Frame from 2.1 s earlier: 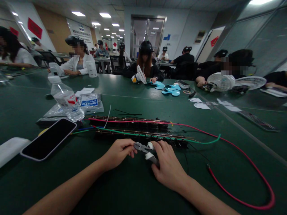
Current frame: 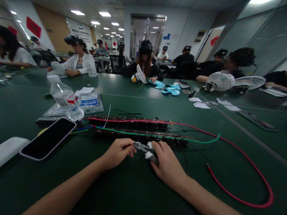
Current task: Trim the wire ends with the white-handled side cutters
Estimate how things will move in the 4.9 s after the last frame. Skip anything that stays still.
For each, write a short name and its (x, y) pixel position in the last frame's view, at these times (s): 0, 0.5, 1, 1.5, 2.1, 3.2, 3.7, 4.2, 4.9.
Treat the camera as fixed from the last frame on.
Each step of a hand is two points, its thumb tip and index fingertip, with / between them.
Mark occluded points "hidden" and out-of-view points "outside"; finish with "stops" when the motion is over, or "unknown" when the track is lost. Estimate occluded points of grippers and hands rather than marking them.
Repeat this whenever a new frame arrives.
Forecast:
left hand: (133, 146)/(136, 152) (133, 147)/(136, 152) (132, 147)/(134, 153) (133, 147)/(135, 152) (132, 144)/(136, 146) (132, 143)/(134, 144) (132, 144)/(135, 145) (131, 141)/(133, 142) (134, 146)/(135, 149)
right hand: (154, 159)/(149, 143) (155, 158)/(149, 144) (155, 158)/(149, 143) (153, 159)/(150, 147) (154, 159)/(151, 150) (157, 160)/(151, 145) (156, 160)/(152, 149) (157, 158)/(153, 143) (156, 160)/(151, 143)

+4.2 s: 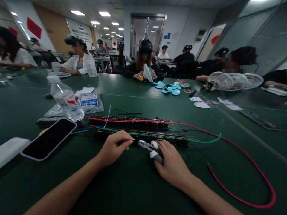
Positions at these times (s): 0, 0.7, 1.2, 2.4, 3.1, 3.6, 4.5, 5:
left hand: (131, 141)/(133, 142) (135, 146)/(135, 149) (135, 146)/(136, 152) (134, 146)/(136, 154) stops

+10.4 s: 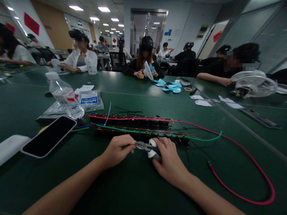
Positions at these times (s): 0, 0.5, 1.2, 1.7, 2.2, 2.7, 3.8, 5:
right hand: (156, 156)/(150, 140) (156, 156)/(150, 142) (158, 157)/(151, 138) (158, 158)/(151, 138) (158, 158)/(150, 140) (156, 154)/(154, 146) (158, 158)/(148, 147) (156, 156)/(151, 151)

